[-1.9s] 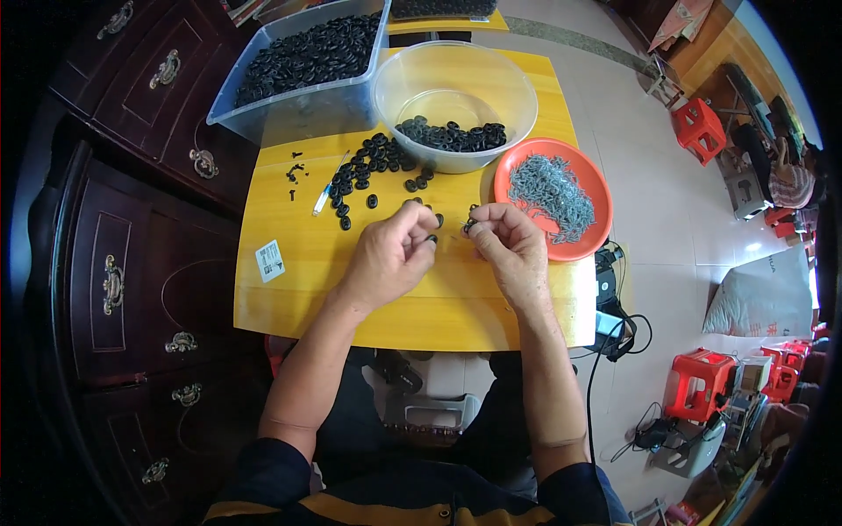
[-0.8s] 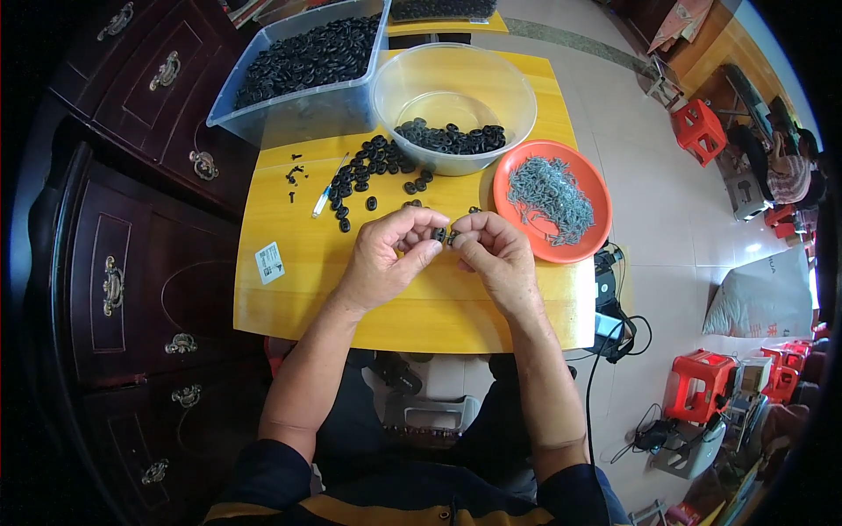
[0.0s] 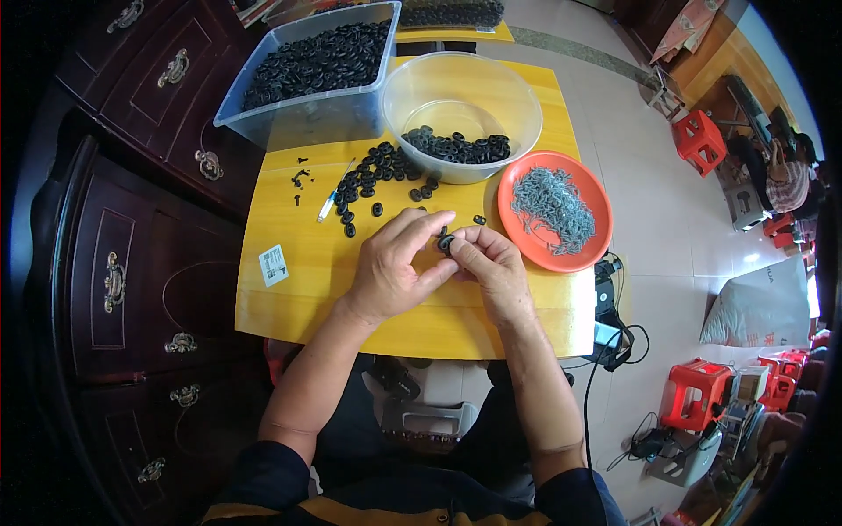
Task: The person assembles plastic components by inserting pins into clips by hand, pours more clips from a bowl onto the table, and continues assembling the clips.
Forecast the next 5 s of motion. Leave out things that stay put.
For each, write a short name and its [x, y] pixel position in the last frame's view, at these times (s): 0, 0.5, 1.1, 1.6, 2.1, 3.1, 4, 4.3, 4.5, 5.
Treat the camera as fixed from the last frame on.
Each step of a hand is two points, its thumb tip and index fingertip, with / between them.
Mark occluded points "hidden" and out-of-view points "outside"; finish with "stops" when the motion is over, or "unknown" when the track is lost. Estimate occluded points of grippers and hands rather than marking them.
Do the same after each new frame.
black oval plastic clip shell: [446, 245] [446, 246] [446, 243] [447, 241] [446, 240] [366, 256] stops
left hand: [449, 261]/[452, 218] [446, 254]/[450, 229] [441, 251]/[448, 226] [444, 251]/[448, 224] [439, 248]/[445, 226] [443, 258]/[446, 245] [444, 243]/[439, 239] [432, 235]/[428, 233] [425, 233]/[425, 225] [441, 238]/[442, 232]
right hand: [456, 240]/[448, 243] [460, 236]/[451, 247] [459, 235]/[452, 244] [460, 234]/[457, 240] [457, 235]/[453, 242] [509, 238]/[510, 238] [497, 260]/[505, 257] [497, 258]/[506, 259] [491, 266]/[501, 263] [465, 245]/[467, 248]

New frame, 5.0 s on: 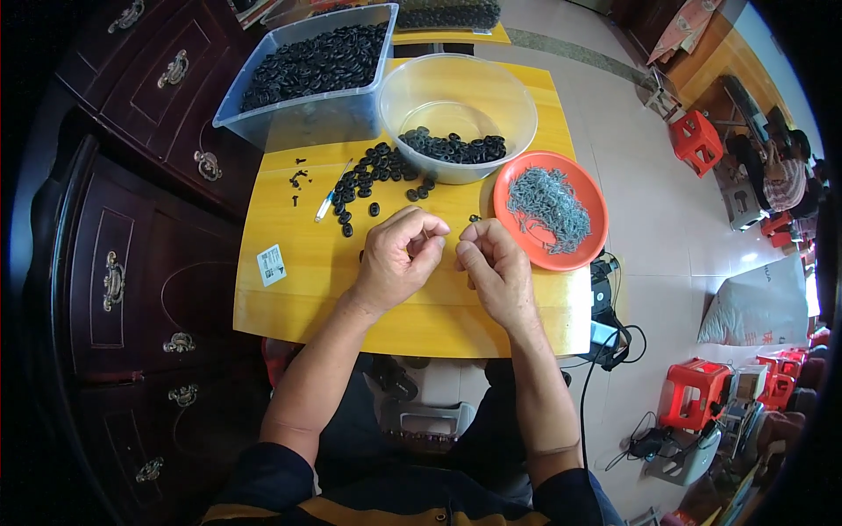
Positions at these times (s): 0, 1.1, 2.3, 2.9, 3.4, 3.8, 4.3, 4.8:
black oval plastic clip shell: [437, 230] [437, 230] [437, 230] [437, 230] [453, 235] [466, 239] [450, 228] [445, 225]
small black plastic clip insert: hidden [460, 240] [453, 246] [493, 223] [490, 227] [488, 218] [483, 224] [468, 235]
left hand: [437, 238]/[439, 232] [436, 236]/[442, 224] [440, 243]/[444, 220] [433, 244]/[436, 227] [444, 241]/[443, 233] [460, 242]/[465, 222] [451, 238]/[456, 215] [448, 237]/[448, 211]
right hand: [461, 245]/[463, 248] [464, 243]/[458, 226] [460, 249]/[461, 242] [497, 226]/[497, 216] [497, 229]/[497, 219] [493, 223]/[493, 212] [491, 225]/[490, 216] [473, 233]/[473, 225]

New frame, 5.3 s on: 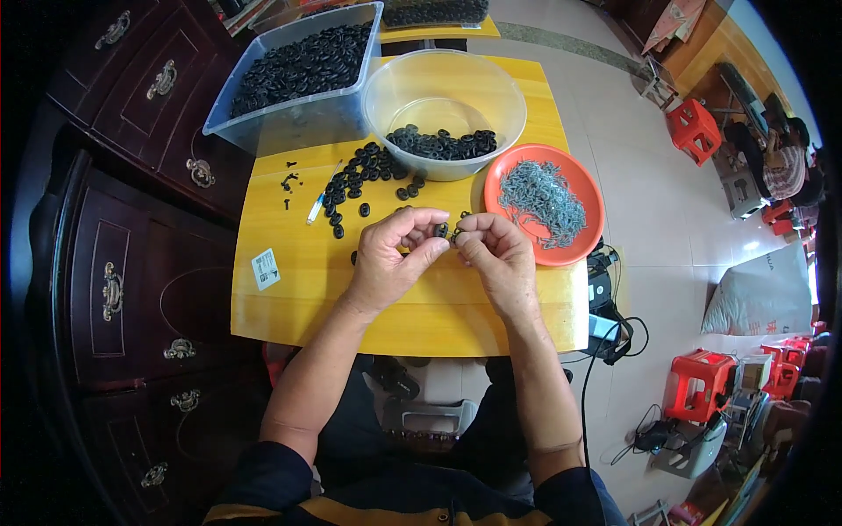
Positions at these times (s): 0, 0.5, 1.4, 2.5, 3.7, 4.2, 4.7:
black oval plastic clip shell: [441, 230] [442, 232] [447, 238] [437, 242] [438, 249] [419, 265] [414, 264]
left hand: [443, 245]/[444, 217] [442, 246]/[445, 219] [452, 256]/[450, 215] [435, 248]/[441, 227] [439, 260]/[440, 242] [419, 274]/[416, 259] [418, 274]/[412, 258]
right hand: [461, 236]/[461, 226] [459, 240]/[460, 229] [455, 232]/[447, 236] [450, 234]/[446, 247] [451, 243]/[450, 250] [488, 222]/[488, 212] [473, 230]/[473, 211]

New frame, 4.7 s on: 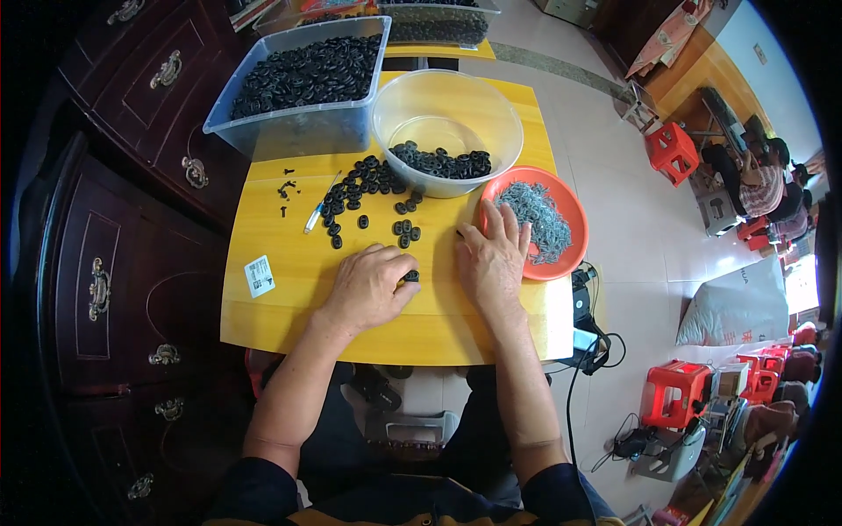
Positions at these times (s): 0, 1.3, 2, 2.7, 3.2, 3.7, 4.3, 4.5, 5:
small black plastic clip insert: [459, 233] [461, 258] stops
small metal spring pin: hidden hidden hidden hidden hidden [439, 250] [435, 247] [436, 248] [414, 236]
left hand: [414, 286]/[409, 271] [419, 272]/[415, 263] [421, 272]/[419, 264] [426, 277]/[422, 270] [430, 267]/[428, 258] [437, 257]/[436, 249] [429, 248]/[425, 251] [431, 248]/[426, 254] [409, 242]/[409, 241]
right hand: [466, 246]/[466, 228] [507, 234]/[509, 226] [504, 226]/[507, 226] [507, 227]/[512, 231] [497, 224]/[501, 225] [445, 248]/[451, 243] [442, 252]/[450, 247] [448, 254]/[456, 249] [515, 235]/[518, 231]

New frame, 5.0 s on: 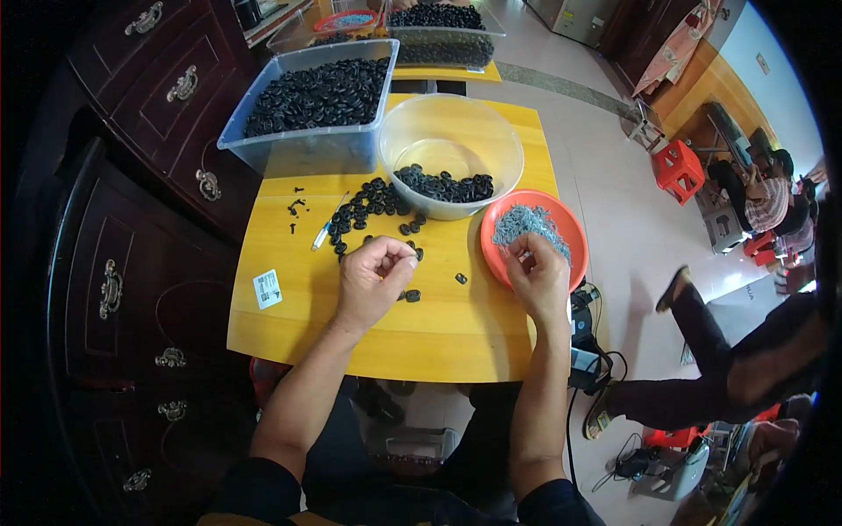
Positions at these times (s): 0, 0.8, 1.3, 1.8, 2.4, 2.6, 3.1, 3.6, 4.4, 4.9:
small black plastic clip insert: [460, 279] hidden hidden [435, 273] [438, 266] [437, 267] [436, 267] stops
small metal spring pin: [416, 255] [405, 249] [408, 252] [420, 261] [425, 264] stops
right hand: [515, 256]/[518, 252] [468, 277]/[473, 271] [453, 282]/[461, 280] [439, 275]/[437, 266] [443, 267]/[441, 262] [443, 265]/[439, 261] [439, 269]/[436, 255] [437, 272]/[437, 261] stops

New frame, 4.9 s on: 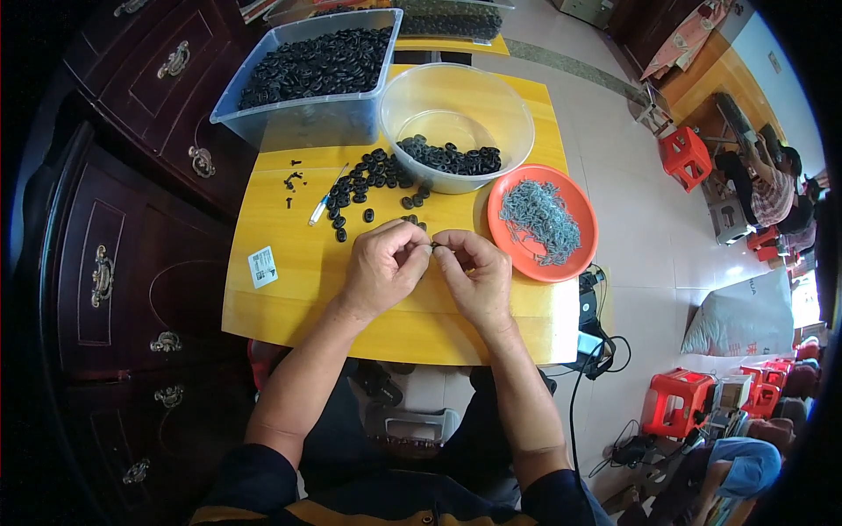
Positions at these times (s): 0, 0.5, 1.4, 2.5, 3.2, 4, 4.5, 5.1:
small black plastic clip insert: [434, 246] [439, 244] [467, 235] [451, 241] [448, 243] [442, 244] [442, 243] hidden
black oval plastic clip shell: hidden hidden hidden [423, 240] [426, 237] [434, 245] stops
left hand: [424, 247]/[421, 249] [427, 245]/[426, 246] [397, 238]/[400, 230] [419, 243]/[412, 241] [427, 244]/[430, 225] [428, 254]/[443, 235] [429, 254]/[443, 233] [443, 264]/[445, 217]
right hand: [442, 250]/[441, 242] [444, 245]/[442, 236] [474, 233]/[474, 222] [456, 239]/[456, 230] [454, 241]/[453, 232] [443, 247]/[442, 240] [443, 248]/[440, 242] [449, 241]/[440, 242]

